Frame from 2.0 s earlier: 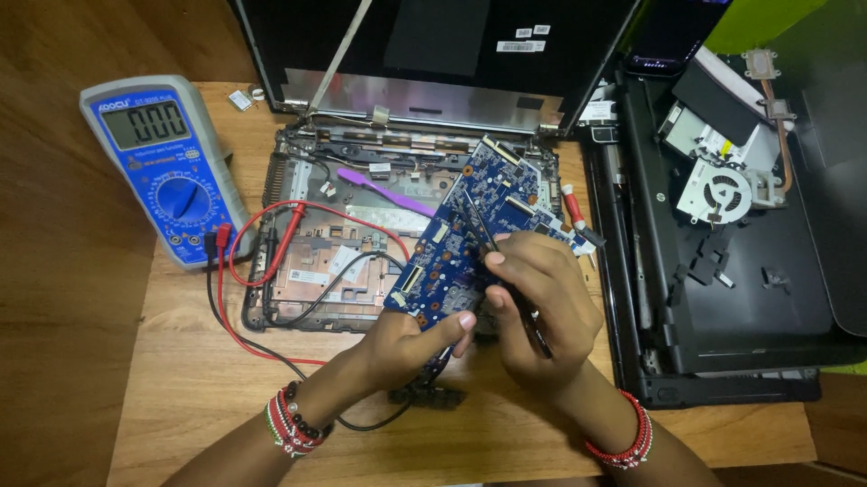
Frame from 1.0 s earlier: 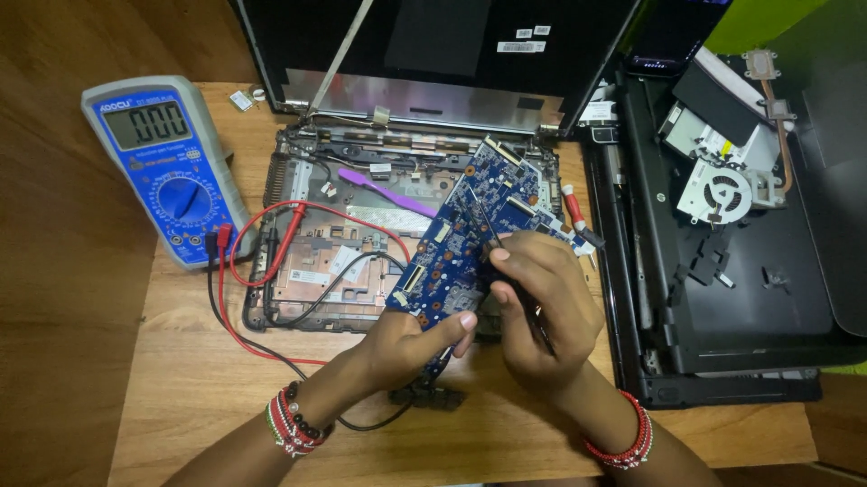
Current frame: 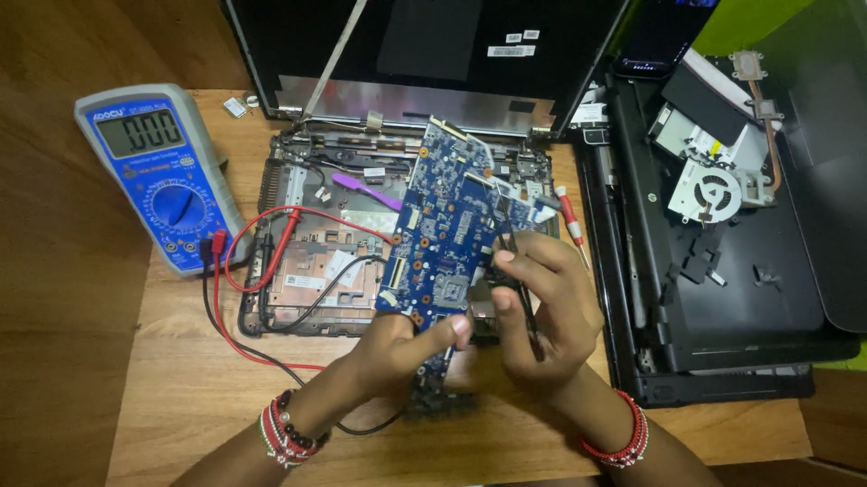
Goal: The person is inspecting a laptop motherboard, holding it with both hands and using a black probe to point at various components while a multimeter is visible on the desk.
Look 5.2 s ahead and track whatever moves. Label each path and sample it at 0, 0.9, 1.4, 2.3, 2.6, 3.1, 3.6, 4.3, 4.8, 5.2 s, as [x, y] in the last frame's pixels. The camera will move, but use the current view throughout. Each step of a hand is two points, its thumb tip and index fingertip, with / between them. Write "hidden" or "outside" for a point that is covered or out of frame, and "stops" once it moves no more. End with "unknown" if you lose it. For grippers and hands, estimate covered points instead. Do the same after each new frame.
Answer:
blue laptop motherboard: [457, 241] [471, 251] [469, 252] [468, 252] [468, 253] stops
black tweezers (probe): [522, 288] [507, 291] [506, 291] [504, 290] [501, 291] [501, 293] [510, 288] [510, 288] [509, 287] [499, 289]
left hand: [467, 324]/[471, 331] [465, 338]/[460, 320] [467, 337]/[458, 343] [464, 337]/[450, 336] [465, 339]/[460, 335] [466, 340]/[455, 336] [469, 338]/[445, 352] [467, 338]/[444, 349] [465, 340]/[450, 344] [467, 342]/[458, 336]
right hand: [503, 291]/[502, 259] [499, 312]/[487, 282] [500, 313]/[486, 283] [499, 306]/[485, 282] [489, 311]/[481, 284] [494, 312]/[481, 284] [514, 304]/[507, 270] [513, 302]/[502, 267] [512, 301]/[501, 267] [505, 308]/[489, 275]

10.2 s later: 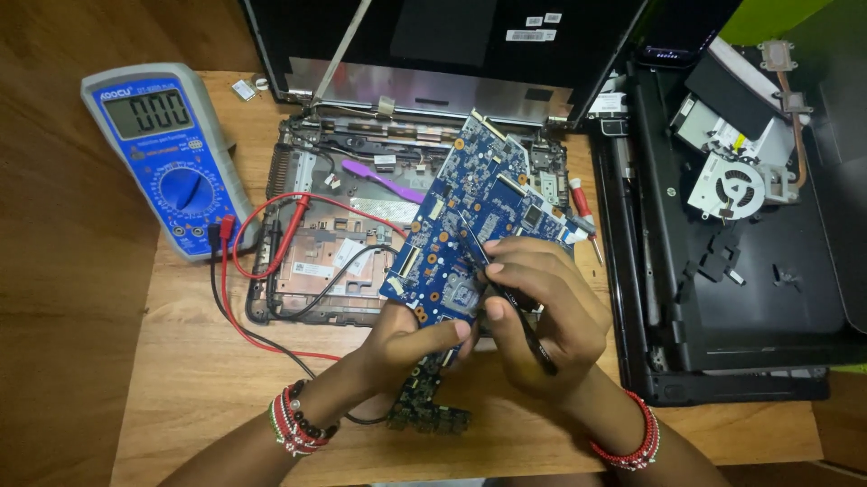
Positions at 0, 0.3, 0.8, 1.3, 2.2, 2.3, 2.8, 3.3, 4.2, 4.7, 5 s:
blue laptop motherboard: [474, 241] [475, 240] [474, 240] [474, 240] [475, 240] [475, 241] [475, 241] [475, 241] [476, 240] [452, 215] [393, 173]
left hand: [473, 328]/[464, 343] [471, 326]/[462, 349] [472, 326]/[462, 349] [472, 324]/[465, 346] [470, 327]/[464, 346] [472, 326]/[464, 344] [472, 325]/[463, 343] [472, 325]/[462, 348] [471, 323]/[462, 345] [448, 274]/[460, 301] [364, 220]/[444, 267]

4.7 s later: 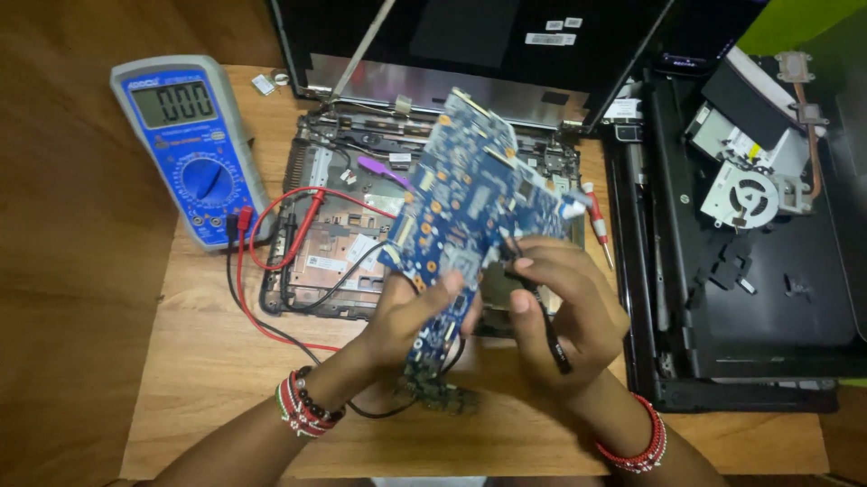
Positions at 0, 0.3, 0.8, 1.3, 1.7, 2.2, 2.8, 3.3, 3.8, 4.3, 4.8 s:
blue laptop motherboard: [469, 216] [413, 173] [396, 163] [404, 168] stops
black tweezers (probe): [534, 295] [529, 283] [503, 314] [504, 306] [514, 317] [524, 331] stops
left hand: [463, 275]/[474, 302] [384, 218]/[459, 268] [372, 212]/[450, 239] [401, 236]/[451, 237] [407, 240]/[450, 240] [403, 232]/[445, 238] [407, 237]/[449, 237] stops
right hand: [519, 295]/[515, 267] [518, 295]/[522, 265] [478, 310]/[484, 294] [479, 293]/[482, 291] [488, 301]/[489, 291] [493, 322]/[488, 316] [487, 323]/[483, 321] stops

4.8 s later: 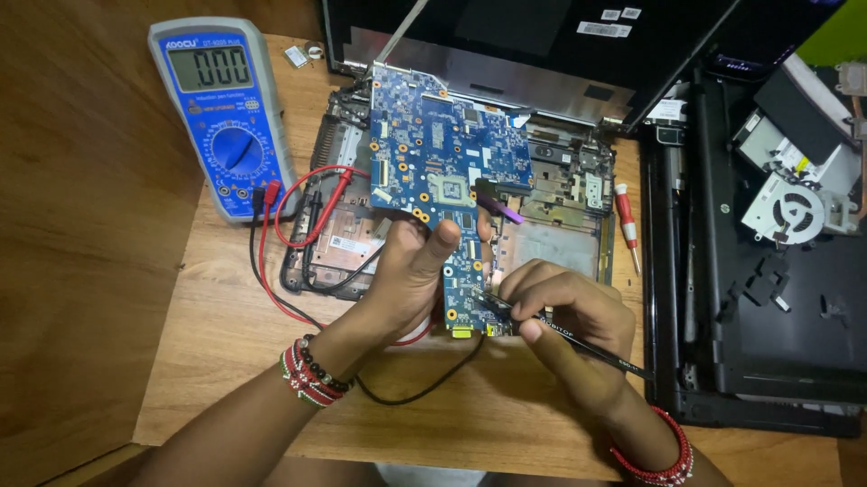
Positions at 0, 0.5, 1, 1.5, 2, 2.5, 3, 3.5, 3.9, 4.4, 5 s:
blue laptop motherboard: [448, 161] [448, 161] [454, 164] [450, 162] [451, 162] [449, 160] [387, 159] [376, 161] stops
black tweezers (probe): [562, 334] [563, 336] [567, 333] [566, 332] [567, 331] [569, 330] [562, 324] [555, 345] stops
left hand: [452, 224]/[479, 231] [456, 224]/[480, 228] [462, 227]/[482, 230] [455, 223]/[475, 217] [458, 225]/[480, 227] [460, 226]/[481, 224] [474, 250]/[459, 222] [473, 239]/[446, 223] [473, 240]/[443, 222] [471, 239]/[441, 219] [470, 245]/[447, 208]
right hand: [520, 321]/[518, 319] [519, 318]/[515, 322] [523, 320]/[521, 324] [527, 320]/[520, 320] [525, 319]/[520, 319] [530, 318]/[523, 318] [529, 309]/[523, 295] [517, 323]/[507, 318] [520, 324]/[509, 321] stops

